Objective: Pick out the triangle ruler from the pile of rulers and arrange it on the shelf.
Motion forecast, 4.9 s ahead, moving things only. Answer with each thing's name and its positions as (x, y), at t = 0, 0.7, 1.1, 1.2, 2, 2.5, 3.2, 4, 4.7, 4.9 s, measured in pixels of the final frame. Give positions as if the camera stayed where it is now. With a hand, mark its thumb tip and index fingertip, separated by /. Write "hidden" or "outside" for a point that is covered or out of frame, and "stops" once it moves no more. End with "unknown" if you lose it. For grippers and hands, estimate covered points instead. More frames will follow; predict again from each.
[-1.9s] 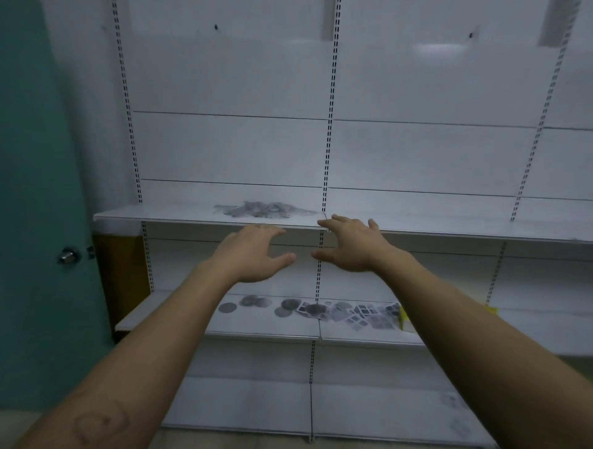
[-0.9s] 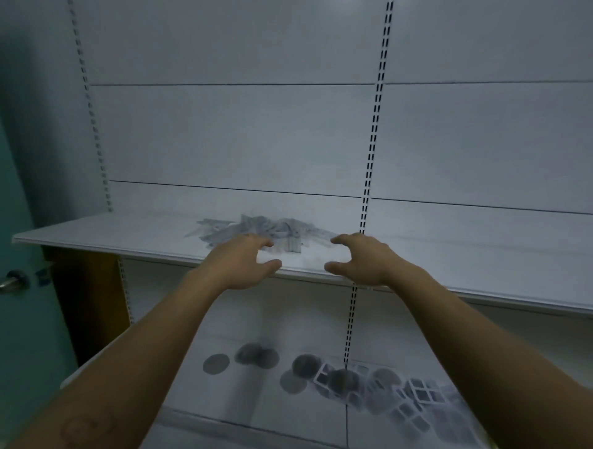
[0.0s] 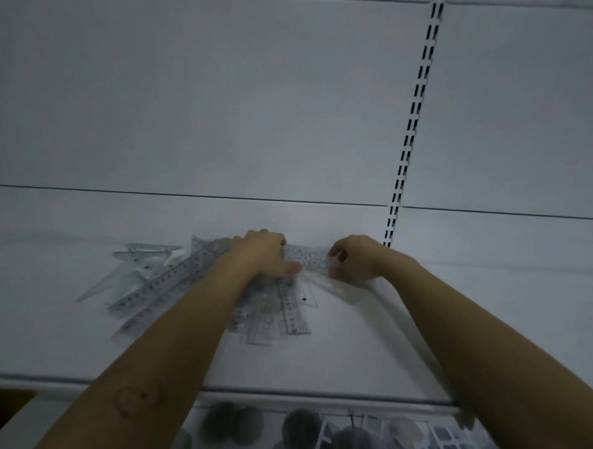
clear triangle ruler with black markings: (293, 255) (294, 257) (299, 254) (302, 252) (388, 222) (538, 271) (563, 289) (539, 282) (524, 283) (484, 279)
clear straight ruler with black markings: (315, 258) (314, 257) (331, 251) (341, 248) (446, 242) outside outside outside outside outside
left hand: (304, 265)/(284, 240) (304, 269)/(286, 246) (305, 269)/(292, 245) (302, 258)/(296, 237) (381, 218)/(377, 231) (543, 262)/(543, 258) outside/(569, 279) (570, 292)/(541, 275) (550, 294)/(529, 277) (511, 289)/(490, 274)
right hand: (327, 272)/(331, 251) (342, 261)/(337, 255) (370, 254)/(353, 257) (373, 251)/(357, 253) (463, 254)/(463, 239) outside outside outside outside/(584, 262) (560, 272)/(538, 253)

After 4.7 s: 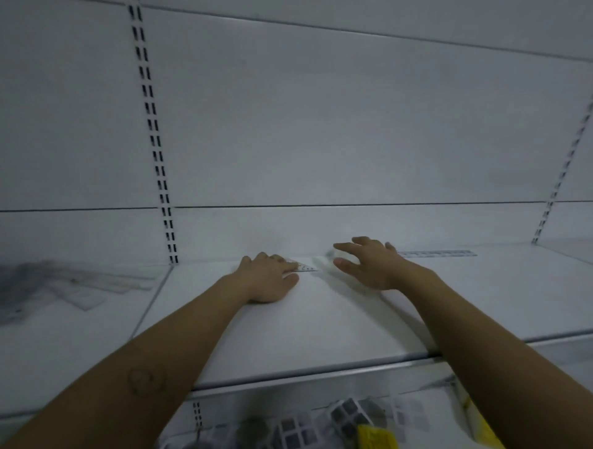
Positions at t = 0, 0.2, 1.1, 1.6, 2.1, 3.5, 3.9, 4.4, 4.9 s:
clear triangle ruler with black markings: (292, 268) (258, 269) (228, 270) stops
faint clear triangle ruler: hidden hidden hidden outside (28, 282) (141, 253) (220, 254) (345, 260) (337, 261)
faint clear triangle ruler: hidden hidden (67, 278) (65, 278) (69, 259) (223, 253) (284, 244) (374, 247) (352, 259)
left hand: (298, 274)/(297, 261) (264, 275)/(264, 263) outside/(5, 282) outside (46, 299)/(28, 279) (124, 247)/(144, 237) (217, 255)/(218, 254) (341, 260)/(338, 259) (338, 266)/(335, 261)
right hand: (335, 257)/(335, 243) (294, 254)/(295, 239) (66, 288)/(86, 262) (84, 281)/(90, 273) (96, 254)/(99, 259) (238, 246)/(241, 249) (279, 236)/(294, 240) (381, 241)/(378, 245) (358, 266)/(348, 263)

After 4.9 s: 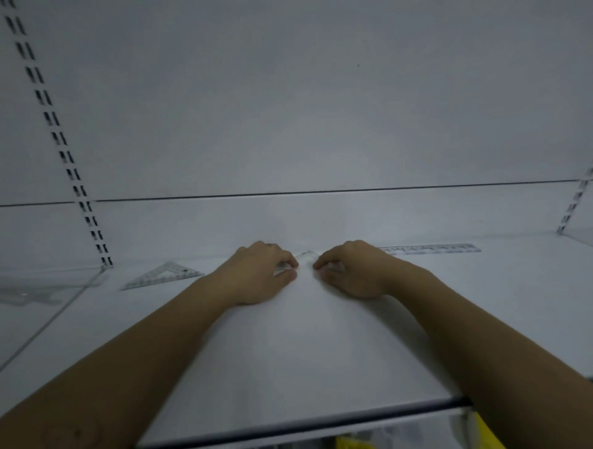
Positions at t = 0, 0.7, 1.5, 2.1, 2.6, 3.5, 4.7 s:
clear triangle ruler with bold numbers: hidden hidden outside outside outside (193, 249) (308, 247)
faint clear straight ruler: hidden hidden outside outside outside (249, 250) (392, 232)
left hand: (297, 269)/(298, 261) (66, 283)/(68, 250) outside outside outside (182, 231)/(187, 239) (315, 213)/(309, 239)
right hand: (321, 269)/(312, 264) (94, 279)/(106, 231) outside/(15, 275) outside/(6, 271) outside/(10, 257) (293, 250)/(280, 234) (401, 226)/(384, 227)

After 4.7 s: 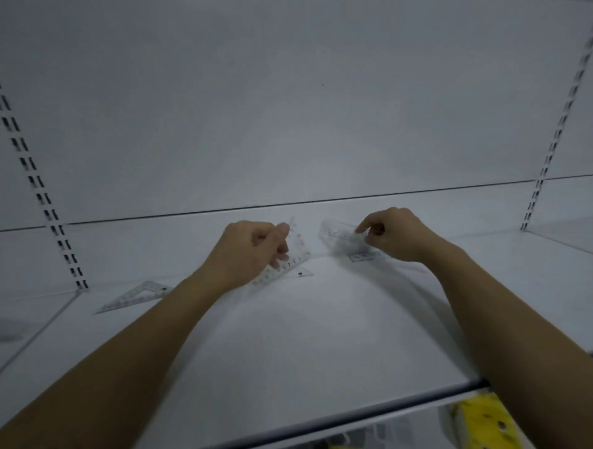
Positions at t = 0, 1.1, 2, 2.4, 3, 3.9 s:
clear triangle ruler with bold numbers: (285, 258) (289, 271) (278, 273) stops
faint clear straight ruler: (363, 239) (397, 240) (401, 247) stops
left hand: (289, 225)/(285, 251) (283, 277)/(284, 272) (235, 273)/(231, 253) outside outside outside
right hand: (374, 232)/(359, 234) (392, 236)/(382, 234) (272, 245)/(262, 221) (19, 307)/(30, 268) outside outside

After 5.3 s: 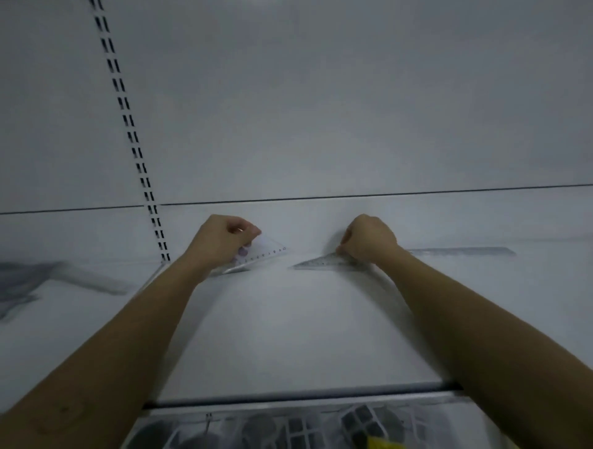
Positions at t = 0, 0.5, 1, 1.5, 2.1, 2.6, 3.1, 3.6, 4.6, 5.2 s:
clear numbered triangle ruler: (257, 254) (216, 265) (214, 271) stops
clear plastic triangle ruler: (346, 255) (312, 261) (324, 262) (337, 262) (337, 262) (337, 262) (337, 262) (337, 262) (337, 262) hidden
clear triangle ruler with bold numbers: hidden hidden hidden hidden outside outside outside outside (200, 248) (333, 257)
clear plastic triangle ruler: hidden hidden hidden hidden outside (6, 291) (34, 271) (41, 254) (284, 240) (351, 247)
left hand: (255, 228)/(257, 234) (212, 244)/(206, 248) (199, 235)/(195, 238) (36, 267)/(37, 253) outside outside outside outside (192, 250)/(199, 239) (316, 253)/(325, 250)
right hand: (338, 249)/(348, 245) (295, 260)/(300, 251) (256, 259)/(258, 240) (72, 272)/(91, 242) outside/(11, 280) (12, 289)/(23, 285) (39, 265)/(44, 271) (52, 253)/(55, 257) (289, 234)/(284, 235) (361, 234)/(346, 232)

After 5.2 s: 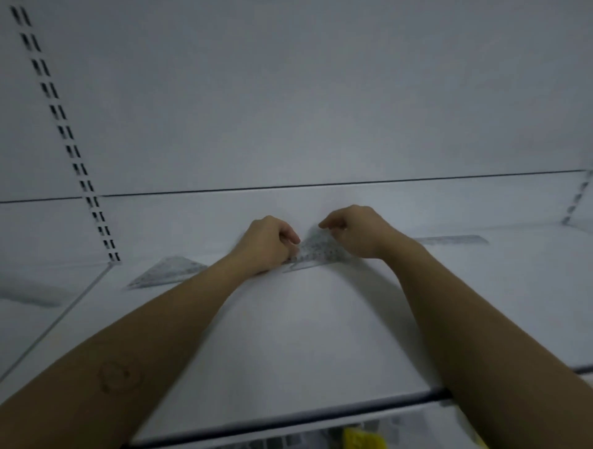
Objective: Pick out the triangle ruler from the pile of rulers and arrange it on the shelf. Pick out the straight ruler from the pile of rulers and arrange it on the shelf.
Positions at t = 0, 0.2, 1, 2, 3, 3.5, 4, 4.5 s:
clear numbered straight ruler: hidden hidden hidden outside outside (191, 238) (350, 225) (419, 228)
clear plastic straight ruler: (32, 292) (32, 292) hidden (8, 280) (77, 244) (300, 244) (418, 228) (484, 227)
left hand: (289, 248)/(299, 244) (295, 241)/(296, 239) (101, 263)/(96, 229) outside outside (197, 248)/(205, 235) (355, 229)/(360, 222) (428, 234)/(427, 227)
right hand: (337, 226)/(321, 224) (332, 229)/(319, 227) (91, 260)/(95, 221) (7, 290)/(30, 264) (89, 239)/(93, 252) (314, 255)/(310, 239) (437, 231)/(426, 226) (520, 205)/(498, 198)

